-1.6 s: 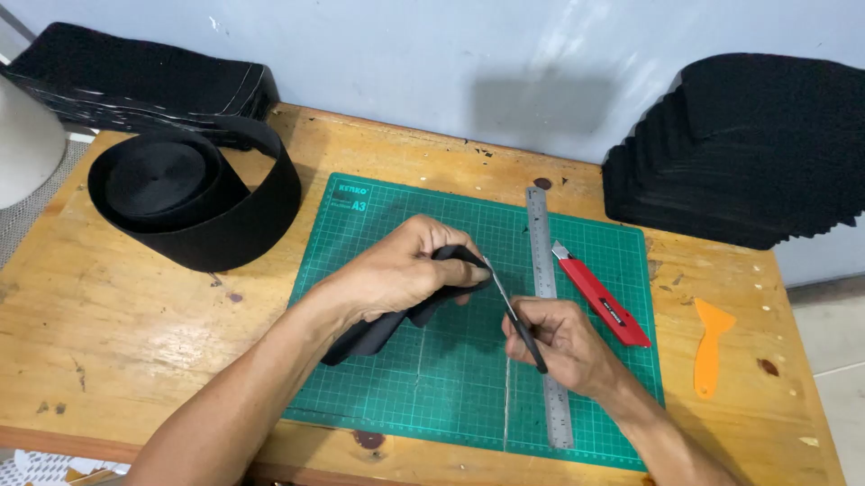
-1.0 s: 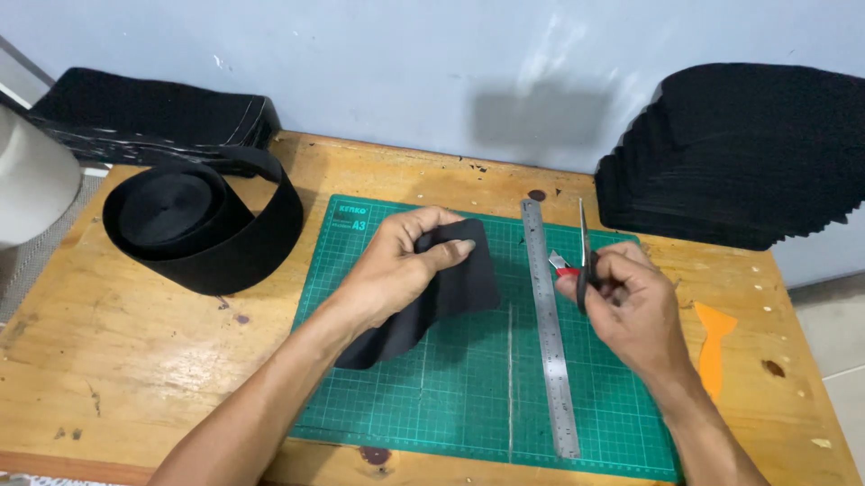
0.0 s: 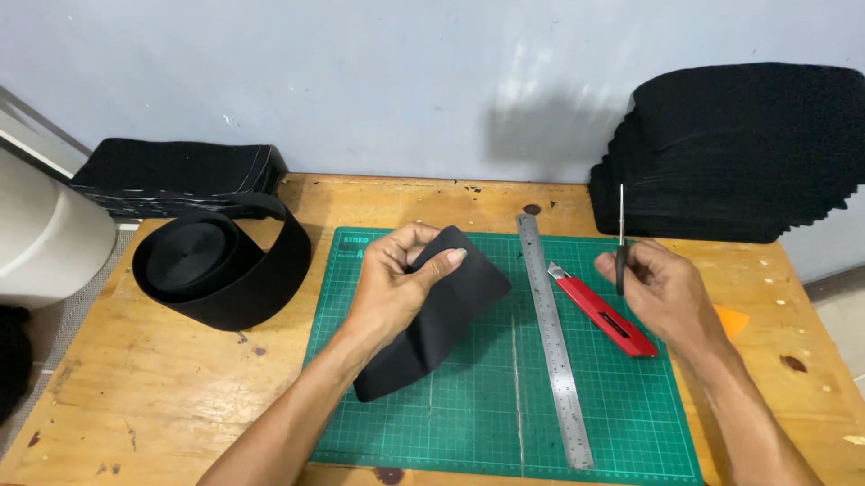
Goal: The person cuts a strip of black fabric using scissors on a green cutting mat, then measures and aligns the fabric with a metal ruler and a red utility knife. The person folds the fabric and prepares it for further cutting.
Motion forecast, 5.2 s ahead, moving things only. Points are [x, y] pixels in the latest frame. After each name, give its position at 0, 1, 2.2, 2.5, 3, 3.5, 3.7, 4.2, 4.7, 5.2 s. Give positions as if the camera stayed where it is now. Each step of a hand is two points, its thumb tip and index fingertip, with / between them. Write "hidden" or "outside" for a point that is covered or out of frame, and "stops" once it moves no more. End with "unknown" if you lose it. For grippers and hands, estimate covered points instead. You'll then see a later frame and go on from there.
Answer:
black fabric strip: [432, 321] [428, 359] [422, 362] [422, 364] [424, 365] [424, 365] [424, 365] [416, 362] stops
black-handled scissors: [622, 246] [530, 306] [517, 310] [508, 313] [503, 314] [503, 312] [506, 312] [505, 317] stops
left hand: [461, 254]/[455, 253] [483, 274]/[486, 278] [479, 272]/[477, 281] [479, 272]/[485, 286] [481, 272]/[483, 282] [482, 272]/[482, 283] [484, 276]/[491, 272] [476, 283]/[485, 280] stops
right hand: [600, 259]/[600, 277] [516, 325]/[516, 340] [508, 329]/[508, 351] [499, 338]/[502, 355] [493, 334]/[502, 353] [493, 334]/[506, 356] [490, 325]/[507, 357] [493, 332]/[507, 360] [488, 333]/[507, 360] [489, 338]/[510, 364]

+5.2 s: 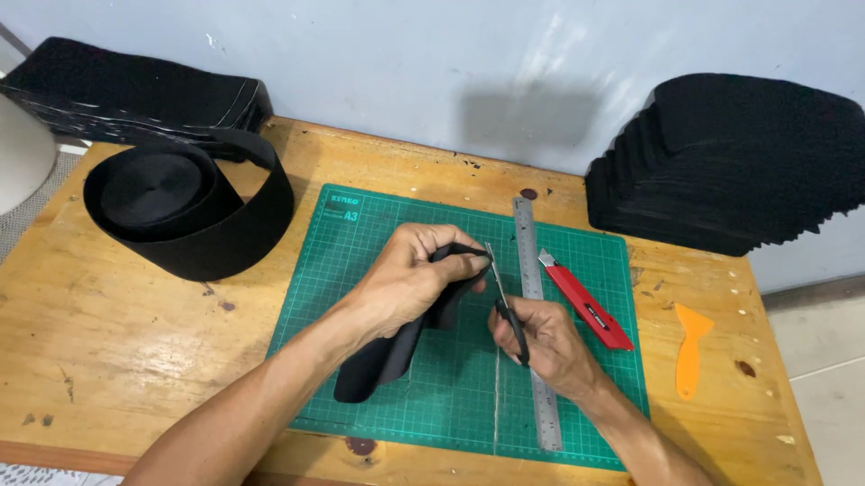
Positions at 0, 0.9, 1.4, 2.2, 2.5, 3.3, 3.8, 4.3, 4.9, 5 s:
right hand: [485, 319]/[501, 347] [492, 312]/[510, 343] [489, 310]/[498, 336] [487, 312]/[497, 336] [486, 311]/[495, 340] [484, 311]/[493, 339] [484, 315]/[505, 345] [499, 307]/[513, 338] [486, 313]/[498, 342] [486, 312]/[498, 341]

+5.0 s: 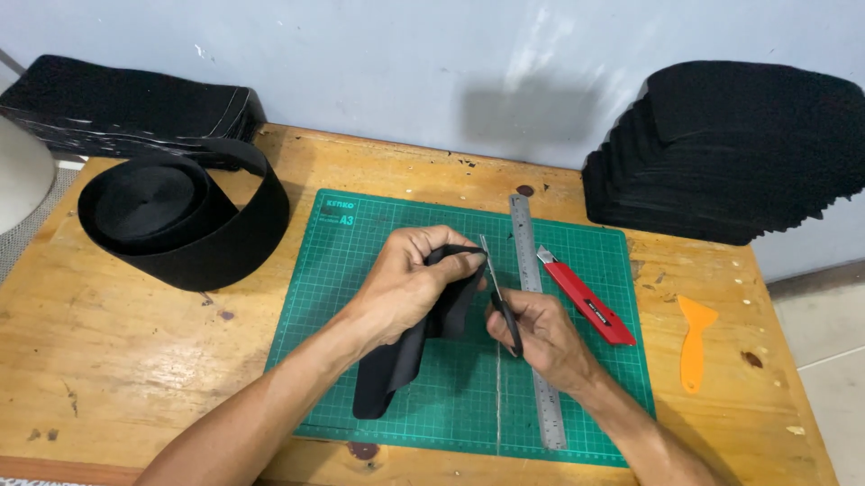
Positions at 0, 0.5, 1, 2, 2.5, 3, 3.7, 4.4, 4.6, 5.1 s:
black fabric strip: [412, 340] [412, 340] [407, 337] [442, 329] [443, 324] [439, 315] [443, 320] [458, 333] [463, 340] [463, 341]
black-handled scissors: [500, 297] [501, 297] [501, 296] [613, 253] [613, 255] [599, 259] [589, 264] [567, 250] [561, 251] [551, 265]
left hand: [480, 262]/[487, 259] [485, 265]/[492, 263] [480, 264]/[490, 261] [450, 223]/[421, 211] [447, 224]/[441, 202] [434, 217]/[415, 209] [439, 227]/[417, 214] [463, 246]/[443, 228] [474, 257]/[456, 237] [476, 265]/[461, 239]
right hand: [484, 312]/[497, 341] [483, 313]/[499, 341] [484, 315]/[505, 343] [594, 274]/[631, 263] [597, 277]/[629, 257] [586, 280]/[613, 272] [591, 285]/[611, 277] [549, 268]/[542, 255] [540, 269]/[551, 260] [532, 278]/[550, 269]

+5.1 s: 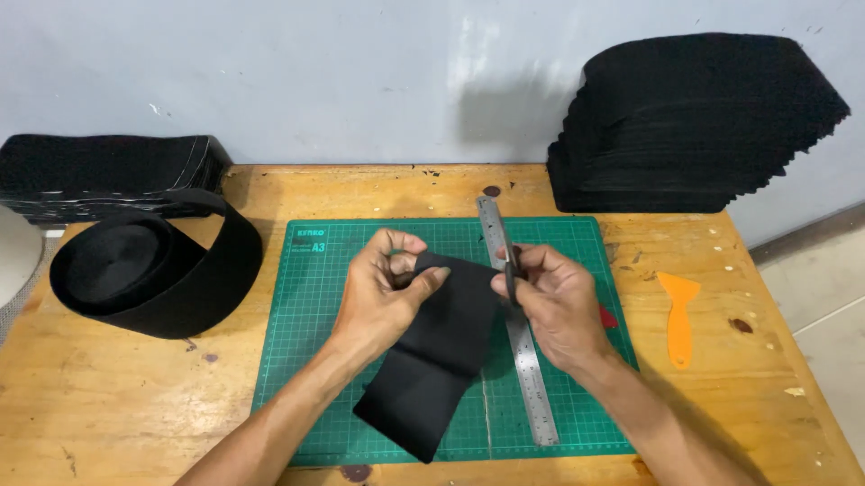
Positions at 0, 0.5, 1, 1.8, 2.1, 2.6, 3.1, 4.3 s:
black fabric strip: [434, 351] [429, 359] [408, 355] [402, 365] [398, 365] stops
black-handled scissors: [510, 263] [491, 266] [476, 292] [461, 303] stops
left hand: [438, 274]/[421, 251] [461, 283]/[446, 259] [427, 259]/[404, 254] [427, 264]/[403, 258] stops
right hand: [493, 280]/[510, 267] [472, 289]/[485, 284] [465, 311]/[471, 332] [449, 323]/[458, 338] [448, 325]/[464, 341] [447, 323]/[463, 341] [448, 330]/[461, 345] [448, 331]/[465, 347]

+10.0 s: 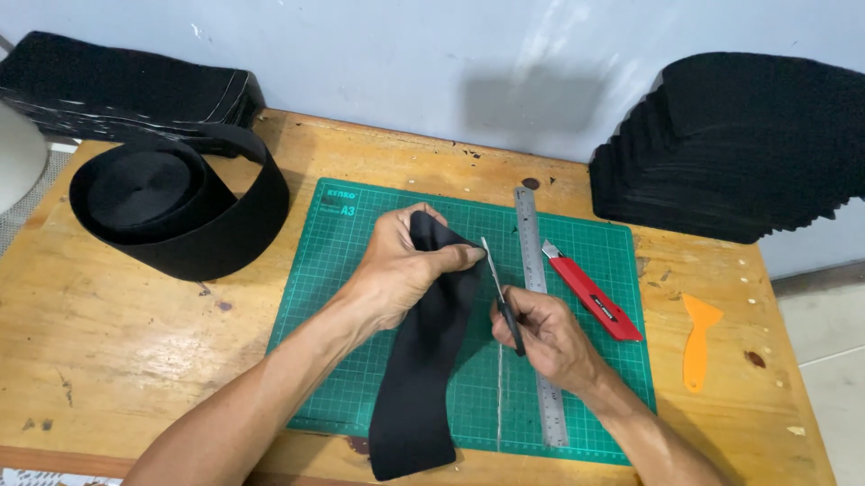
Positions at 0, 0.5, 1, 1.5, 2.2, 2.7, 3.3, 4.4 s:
black fabric strip: [424, 347] [424, 345] [423, 346] [423, 346] [424, 346] [421, 344] [415, 343] [404, 335]
black-handled scissors: [501, 298] [503, 299] [502, 299] [502, 299] [500, 299] [501, 301] [502, 301] [604, 258]
right hand: [486, 319]/[502, 341] [488, 319]/[503, 342] [486, 321]/[501, 342] [485, 322]/[499, 342] [485, 322]/[498, 342] [482, 324]/[505, 346] [487, 327]/[506, 346] [602, 275]/[628, 274]

